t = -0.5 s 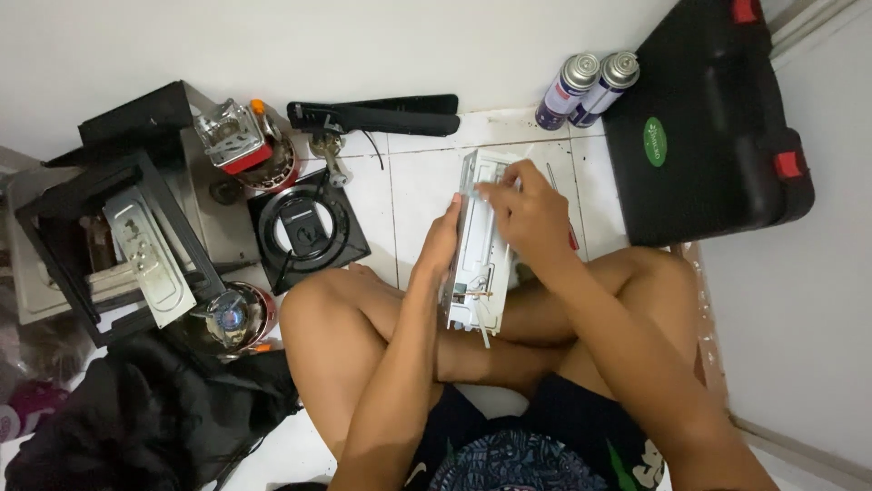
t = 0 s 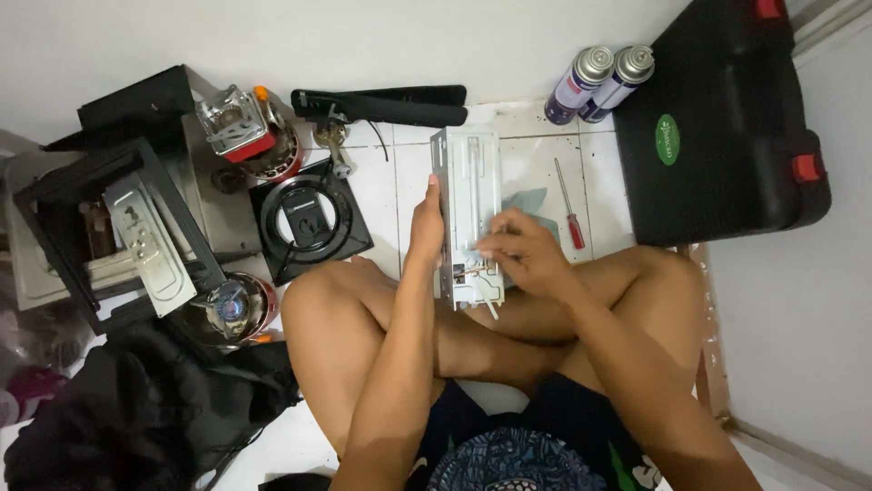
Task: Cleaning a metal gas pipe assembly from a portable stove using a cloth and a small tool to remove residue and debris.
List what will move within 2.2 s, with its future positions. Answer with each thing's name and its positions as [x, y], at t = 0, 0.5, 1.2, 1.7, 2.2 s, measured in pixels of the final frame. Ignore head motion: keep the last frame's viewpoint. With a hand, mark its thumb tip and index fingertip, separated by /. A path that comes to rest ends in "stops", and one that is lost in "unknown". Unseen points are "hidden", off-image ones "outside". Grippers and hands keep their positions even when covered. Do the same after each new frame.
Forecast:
white metal stove gas pipe assembly: [469, 218] [452, 206] [434, 198] [438, 191] [442, 184]
small light blue cloth: [477, 250] [486, 262] [499, 260] [515, 233] [532, 222]
left hand: [430, 179]/[446, 196] [408, 174]/[433, 188] [385, 172]/[413, 179] [394, 165]/[405, 169] [481, 183]/[436, 175]
right hand: [482, 247]/[475, 244] [495, 258]/[484, 258] [485, 257]/[499, 235] [503, 235]/[505, 232] [524, 218]/[523, 219]

